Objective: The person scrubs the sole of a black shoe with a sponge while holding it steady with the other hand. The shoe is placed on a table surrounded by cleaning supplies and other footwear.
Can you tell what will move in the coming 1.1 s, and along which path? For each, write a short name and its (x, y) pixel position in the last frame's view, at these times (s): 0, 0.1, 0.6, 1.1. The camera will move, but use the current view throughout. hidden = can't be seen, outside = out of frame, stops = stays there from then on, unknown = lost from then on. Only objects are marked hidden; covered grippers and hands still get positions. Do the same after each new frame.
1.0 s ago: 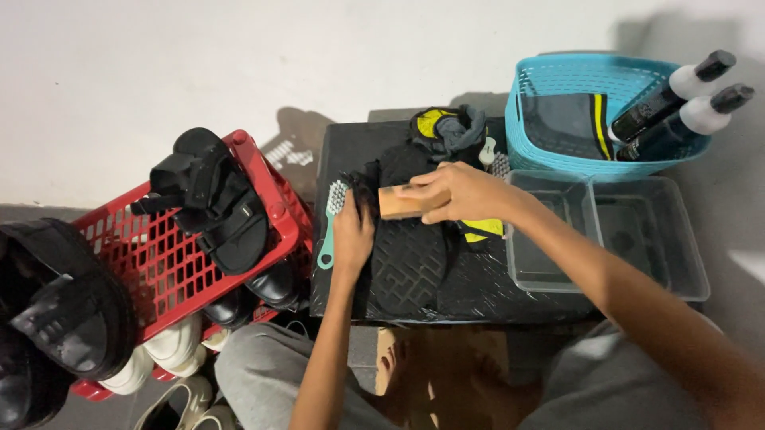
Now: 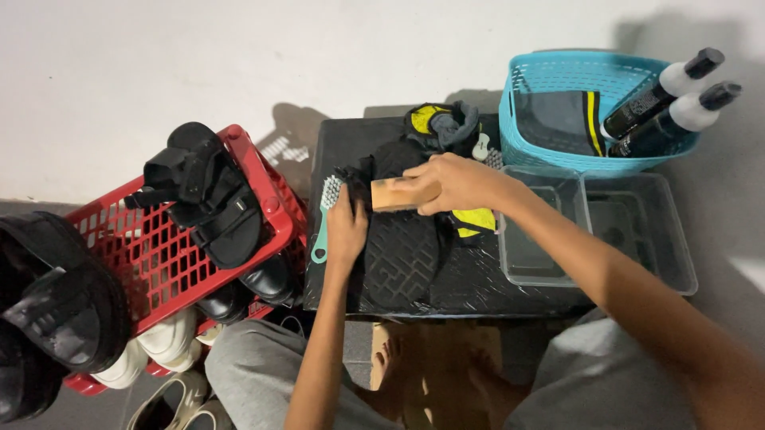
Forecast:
wooden scrubbing brush: (403, 193) (402, 173) (408, 187) (412, 176)

